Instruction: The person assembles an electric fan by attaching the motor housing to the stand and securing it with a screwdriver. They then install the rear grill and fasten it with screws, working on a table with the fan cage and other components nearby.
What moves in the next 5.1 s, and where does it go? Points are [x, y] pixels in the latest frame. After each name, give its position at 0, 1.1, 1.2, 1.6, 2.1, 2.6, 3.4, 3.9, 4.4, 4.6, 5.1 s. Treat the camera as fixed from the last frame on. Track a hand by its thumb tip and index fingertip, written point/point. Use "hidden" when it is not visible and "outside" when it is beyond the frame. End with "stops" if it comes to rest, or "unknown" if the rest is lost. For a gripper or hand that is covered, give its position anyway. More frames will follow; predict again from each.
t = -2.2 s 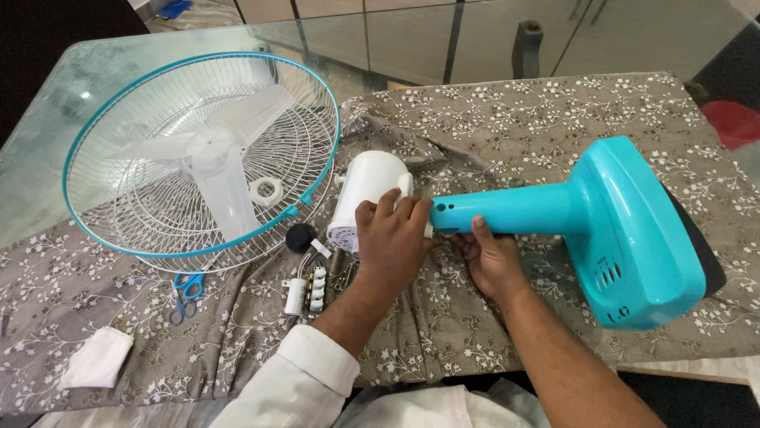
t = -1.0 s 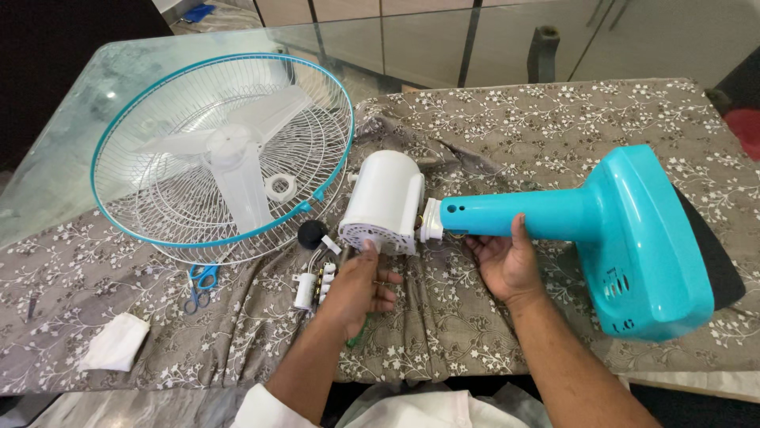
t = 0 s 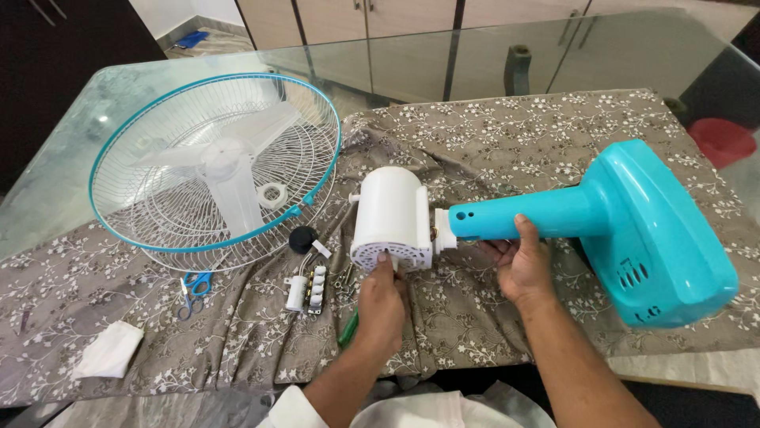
small metal screw: hidden hidden hidden hidden hidden hidden hidden [391, 301] [426, 287] [424, 295] [440, 280]
left hand: [383, 256]/[402, 281] [394, 266]/[413, 284] [394, 267]/[414, 285] [395, 264]/[415, 283] [394, 262]/[414, 282] [407, 296]/[408, 304] [353, 267]/[350, 260] [394, 304]/[386, 294] [423, 296]/[423, 286] [417, 302]/[417, 288] [327, 291]/[298, 266]
right hand: [522, 219]/[512, 215] [540, 225]/[507, 219] [536, 226]/[508, 222] [541, 234]/[506, 226] [538, 229]/[508, 224] [543, 254]/[512, 260] [414, 296]/[419, 294] [424, 302]/[427, 297] [432, 306]/[430, 293] [433, 305]/[430, 299] [439, 291]/[440, 286]

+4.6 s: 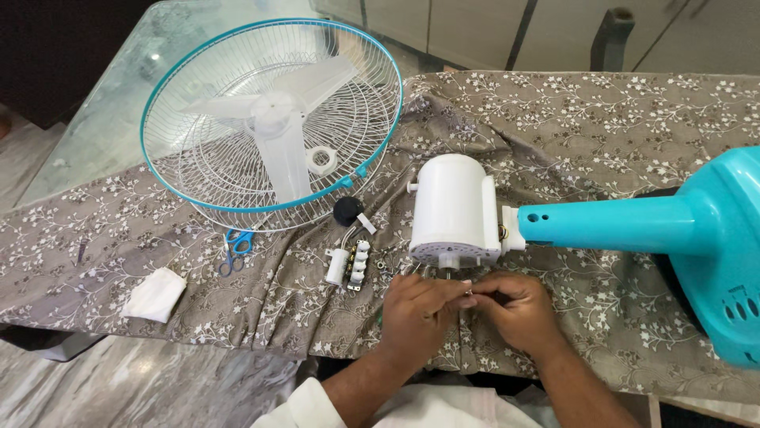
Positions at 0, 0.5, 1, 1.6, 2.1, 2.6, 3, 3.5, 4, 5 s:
turquoise fan stand with white motor housing: [632, 225] [632, 225] [632, 225] [632, 225] [632, 225] [632, 225] [632, 225] [632, 225] [680, 231] [703, 262]
switch assembly with black knob and capacitor: [350, 250] [350, 252] [311, 238] [344, 238] stops
small metal screw: [468, 291] [484, 275] [488, 274] [486, 272] [482, 277] hidden hidden hidden hidden hidden
left hand: [462, 301]/[465, 286] [362, 271]/[334, 240] [311, 237]/[312, 231] [369, 263]/[371, 255] [372, 268]/[375, 263] [376, 262]/[382, 252] [475, 313]/[486, 320] [497, 228]/[532, 247] [488, 260]/[529, 276] [510, 294]/[538, 301]
right hand: [473, 301]/[471, 294] [482, 286]/[483, 281] [484, 285]/[487, 281] [485, 284]/[486, 281] [474, 287]/[480, 274] [507, 274]/[511, 272] [565, 267]/[569, 268] [576, 237]/[593, 223] [535, 273]/[554, 208] [553, 298]/[567, 238]

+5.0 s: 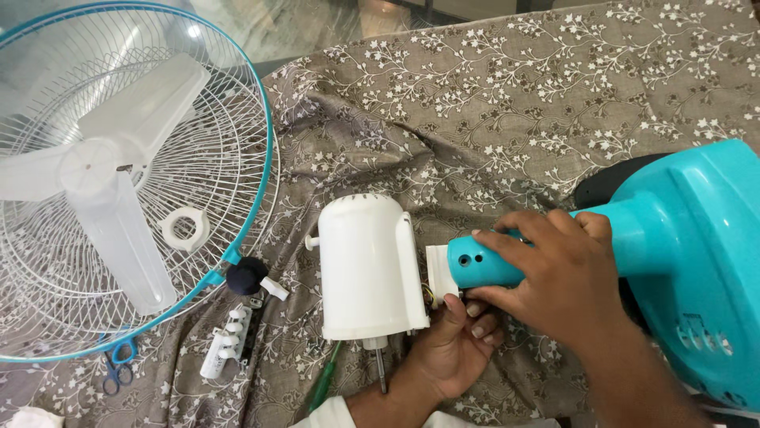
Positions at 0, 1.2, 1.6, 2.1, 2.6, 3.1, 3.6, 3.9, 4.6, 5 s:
turquoise fan stand with white motor housing: [588, 241] [547, 206] [547, 199] [545, 202] [544, 200] [544, 201] [543, 202] stops
small metal screw: hidden [494, 208] [464, 189] [453, 207] hidden hidden hidden hidden hidden hidden
left hand: [444, 298]/[470, 300] [474, 274]/[484, 252] [478, 252]/[487, 237] [466, 245]/[480, 250] [464, 251]/[475, 245] [470, 238]/[466, 225] [464, 235]/[465, 228] [462, 238]/[459, 227] [454, 241]/[467, 233] [458, 253]/[469, 240]
right hand: [477, 295]/[477, 239] [494, 212]/[482, 189] [458, 189]/[468, 185] [449, 209]/[455, 199] [449, 209]/[455, 201] [450, 212]/[454, 204] [453, 215]/[452, 209] [452, 213]/[453, 208] [454, 221]/[452, 215] [452, 231]/[454, 216]

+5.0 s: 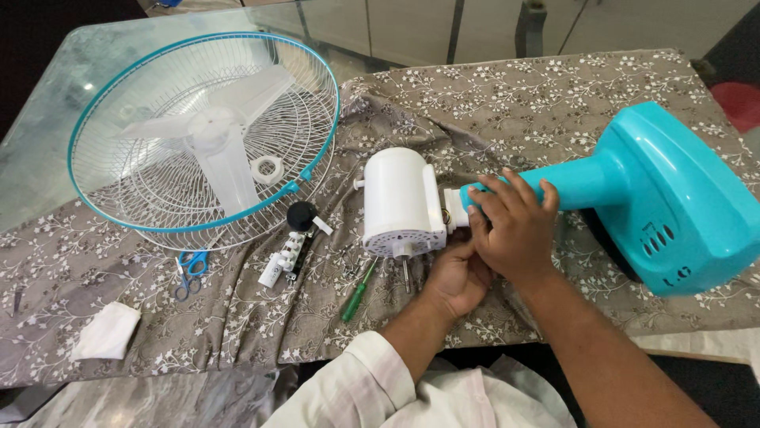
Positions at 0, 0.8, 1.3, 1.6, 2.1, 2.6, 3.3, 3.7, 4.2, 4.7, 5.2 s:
turquoise fan stand with white motor housing: [563, 185] [563, 184] [565, 186] [566, 185] [572, 182] stops
green-handled screwdriver: [359, 290] [359, 290] [348, 306] [356, 309] [437, 218] [515, 157] [510, 150] [494, 154] [491, 158] [494, 147] [498, 155]
left hand: [476, 233]/[488, 221] [475, 227]/[494, 219] [473, 225]/[492, 217] [473, 226]/[492, 218] [461, 221]/[491, 217] [474, 225]/[494, 218] stops
right hand: [471, 209]/[474, 194] [356, 324]/[343, 316] [364, 316]/[352, 310] [368, 311]/[359, 308] [424, 235]/[427, 216] [507, 164]/[526, 149] [504, 154]/[527, 124] [487, 150]/[496, 129] [476, 155]/[487, 136] [482, 143]/[487, 130] [478, 151]/[487, 135]

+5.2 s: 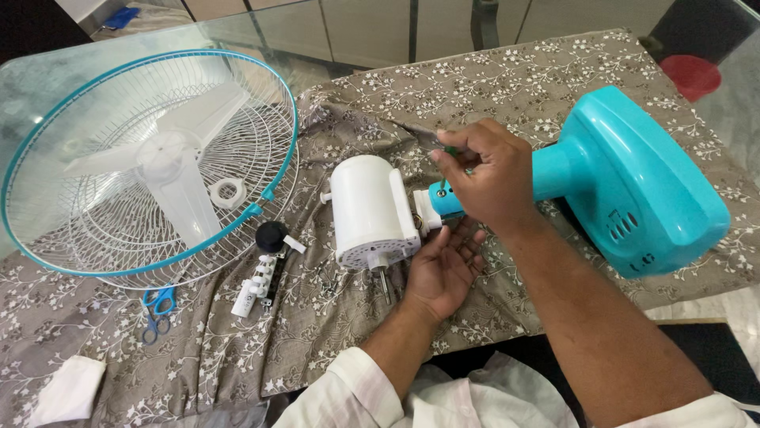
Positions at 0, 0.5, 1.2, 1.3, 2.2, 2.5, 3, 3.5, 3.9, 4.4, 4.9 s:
right hand: [433, 154]/[441, 136] [443, 146]/[470, 112] [432, 147]/[435, 132] [430, 156]/[449, 143] [430, 150]/[446, 136] [432, 152]/[446, 137] [435, 150]/[439, 137] [438, 150]/[440, 133] [439, 147]/[446, 124] [430, 155]/[446, 144] [437, 155]/[451, 141]

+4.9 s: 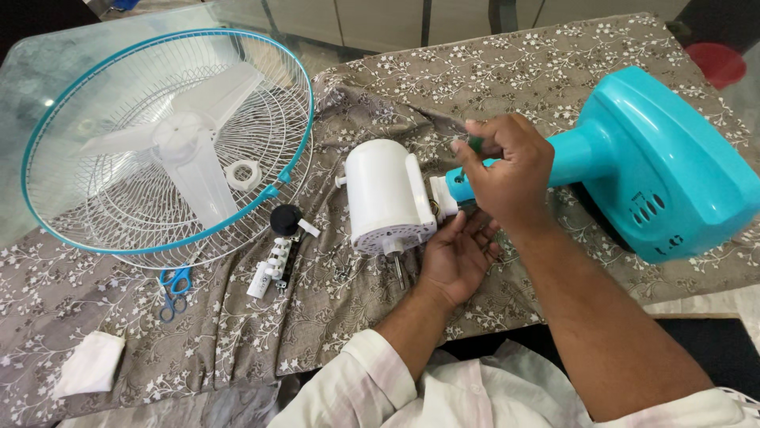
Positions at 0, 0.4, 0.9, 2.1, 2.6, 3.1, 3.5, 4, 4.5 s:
green-handled screwdriver: [470, 151] [474, 149] [473, 149] [472, 142] [479, 151] [534, 227] [545, 240] [516, 261] [300, 261]
left hand: [459, 212]/[481, 209] [461, 212]/[481, 210] [460, 212]/[480, 209] [465, 215]/[482, 208] [463, 215]/[481, 210] [472, 218]/[491, 210] [534, 272]/[536, 234] [479, 300]/[497, 246] [296, 291]/[290, 265]
right hand: [458, 141]/[473, 128] [462, 140]/[473, 123] [464, 141]/[479, 126] [467, 137]/[472, 118] [467, 145]/[490, 137] [540, 214]/[563, 196] [554, 232]/[574, 214] [560, 230]/[543, 222] [505, 242]/[513, 238]

